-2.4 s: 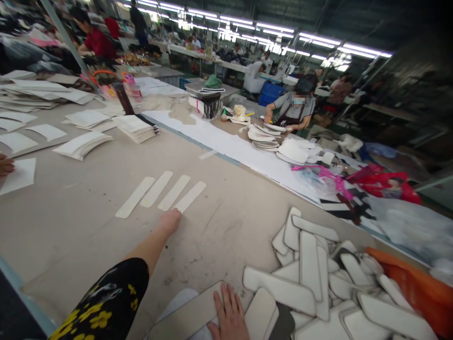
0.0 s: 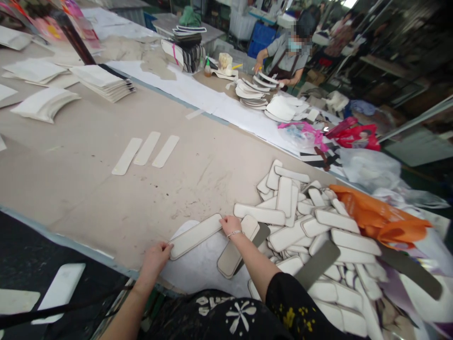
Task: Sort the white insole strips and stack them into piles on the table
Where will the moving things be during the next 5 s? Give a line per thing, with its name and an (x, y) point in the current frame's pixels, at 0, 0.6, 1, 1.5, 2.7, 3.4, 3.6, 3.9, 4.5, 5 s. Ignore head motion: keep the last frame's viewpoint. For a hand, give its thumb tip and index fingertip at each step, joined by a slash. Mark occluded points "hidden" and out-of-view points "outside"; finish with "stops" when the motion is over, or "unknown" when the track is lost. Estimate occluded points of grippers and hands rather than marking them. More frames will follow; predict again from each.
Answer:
white insole strip: (196, 236) (196, 236) (196, 235) (199, 232) (200, 235) (201, 234) (199, 234) (204, 228) (202, 231) (196, 234)
beige dark-edged strip: (196, 237) (197, 238) (196, 238) (198, 234) (202, 228) (203, 228) (201, 229) (206, 225) (197, 234) (195, 244)
left hand: (171, 244)/(170, 252) (171, 244)/(169, 251) (167, 246)/(164, 248) (205, 252)/(201, 233) (202, 247)/(198, 230) (202, 248)/(197, 229) (203, 247)/(197, 229) (199, 249)/(198, 231) (198, 247)/(192, 228) (172, 244)/(167, 238)
right hand: (221, 220)/(223, 224) (221, 221)/(222, 223) (221, 221)/(223, 224) (220, 221)/(223, 224) (217, 219)/(213, 211) (218, 215)/(218, 217) (219, 214)/(218, 214) (192, 250)/(194, 227) (212, 232)/(214, 214) (219, 225)/(224, 231)

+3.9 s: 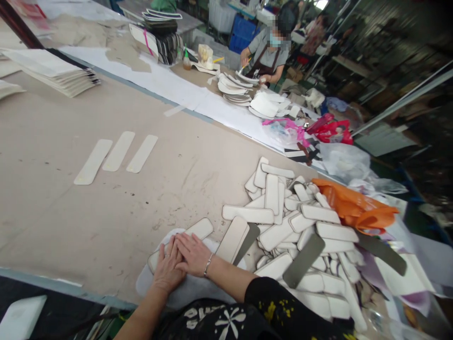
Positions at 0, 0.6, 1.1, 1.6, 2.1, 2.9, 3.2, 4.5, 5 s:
white insole strip: (193, 235) (188, 240) (183, 247) (311, 198) (288, 173) stops
white insole strip: (142, 154) (142, 154) (142, 154) (142, 154) (142, 154) (141, 155) (143, 155) (159, 300) (147, 310)
beige dark-edged strip: (193, 236) (186, 244) (182, 252) (316, 202) hidden hidden hidden hidden hidden
beige dark-edged strip: (231, 243) (231, 243) (231, 243) (230, 251) (210, 247) (183, 246) (182, 247) (173, 245) (173, 245)
left hand: (187, 261)/(185, 241) (185, 259)/(177, 239) (155, 260)/(148, 254) (220, 279)/(216, 267) (188, 252)/(190, 251) (142, 177)/(137, 173) (143, 171)/(139, 168) (122, 330)/(114, 337) outside
right hand: (178, 265)/(179, 239) (200, 240)/(201, 220) (207, 233)/(213, 238) (303, 239)/(299, 239) (247, 251)/(249, 237) (197, 250)/(195, 231) (196, 251)/(194, 231) (190, 255)/(189, 255) (182, 261)/(181, 261)

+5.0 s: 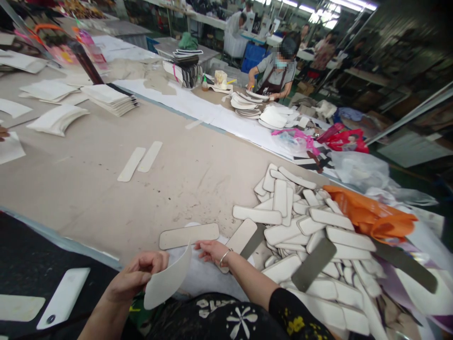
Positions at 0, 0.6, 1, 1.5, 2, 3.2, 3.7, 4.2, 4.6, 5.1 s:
white insole strip: (170, 278) (186, 238) (188, 237) stops
left hand: (151, 276)/(150, 281) (156, 237)/(155, 244) (161, 234)/(162, 239) (163, 234)/(162, 239) (163, 233)/(162, 238) (169, 248)/(175, 243) (170, 248)/(175, 244) (168, 249)/(174, 244) (168, 249)/(174, 244) (186, 254)/(188, 240)
right hand: (197, 245)/(196, 246) (214, 234)/(215, 238) (215, 233)/(216, 237) (216, 233)/(217, 239) (216, 232)/(216, 238) (215, 233)/(217, 238) (215, 233)/(217, 238) (211, 232)/(216, 228) (187, 256)/(189, 233) (206, 244)/(208, 225)

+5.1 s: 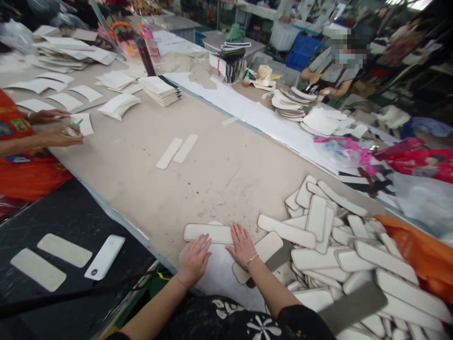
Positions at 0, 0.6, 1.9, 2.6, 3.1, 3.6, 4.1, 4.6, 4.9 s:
white insole strip: (211, 233) (215, 235) (385, 254) stops
white insole strip: (169, 153) (169, 153) (169, 153) (169, 153) (169, 153) (172, 153) (172, 153) (172, 154) (169, 144)
beige dark-edged strip: (211, 234) (217, 233) (409, 273) hidden hidden hidden hidden hidden hidden
beige dark-edged strip: (260, 254) (260, 254) (263, 258) (223, 245) (222, 245) (221, 244) stops
left hand: (209, 253)/(212, 240) (207, 236)/(204, 220) (243, 287)/(245, 280) (188, 214)/(191, 215) (167, 170)/(166, 170) (168, 168)/(167, 168) (168, 165)/(164, 163) (169, 171)/(167, 172) (164, 156)/(161, 158)
right hand: (227, 247)/(231, 228) (227, 248)/(232, 228) (333, 279)/(346, 278) (232, 250)/(234, 234) stops

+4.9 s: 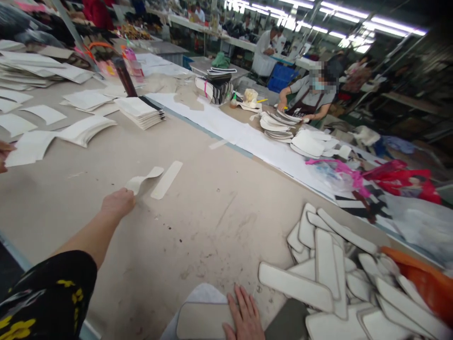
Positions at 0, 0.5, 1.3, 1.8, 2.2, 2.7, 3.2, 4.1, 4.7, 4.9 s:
white insole strip: (144, 178) (144, 148) outside outside outside outside (223, 334) stops
beige dark-edged strip: (212, 321) (211, 318) (222, 336) (222, 336) (222, 336) (222, 336) (222, 336) outside stops
left hand: (134, 198)/(131, 198) (120, 141)/(107, 135) outside outside outside outside (185, 314)/(182, 322) (187, 312)/(183, 319) stops
right hand: (229, 324)/(229, 297) (229, 324)/(229, 297) (247, 311)/(251, 283) outside outside outside (257, 323)/(258, 329) stops

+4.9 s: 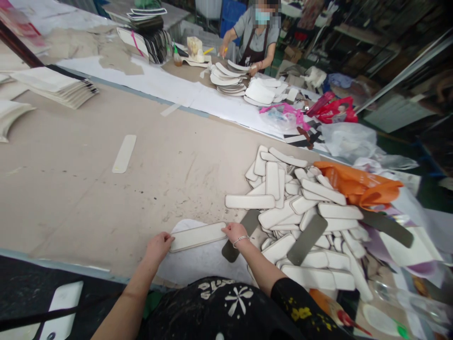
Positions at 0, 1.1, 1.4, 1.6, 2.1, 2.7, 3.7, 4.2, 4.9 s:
white insole strip: (198, 236) (197, 236) (195, 238) (199, 236) (197, 236) (199, 235) (336, 179) (294, 153) (294, 153)
beige dark-edged strip: (198, 239) (197, 237) (196, 239) (199, 237) (195, 236) (199, 236) (342, 183) hidden hidden
olive strip with beige back: (241, 235) (241, 235) (241, 235) (241, 235) (241, 235) (241, 235) (242, 237) (238, 228) (199, 236)
left hand: (172, 237)/(170, 242) (191, 260)/(185, 241) (192, 262)/(186, 241) (191, 261)/(185, 241) (212, 250)/(210, 232) (187, 248)/(181, 230) (230, 275)/(232, 254) (233, 266)/(232, 248) (130, 188)/(132, 190)
right hand: (224, 229)/(226, 233) (207, 242)/(209, 229) (198, 255)/(197, 232) (214, 243)/(215, 222) (214, 242)/(215, 222) (219, 233)/(220, 216) (264, 232)/(268, 225) (243, 230)/(244, 228) (221, 242)/(217, 229)

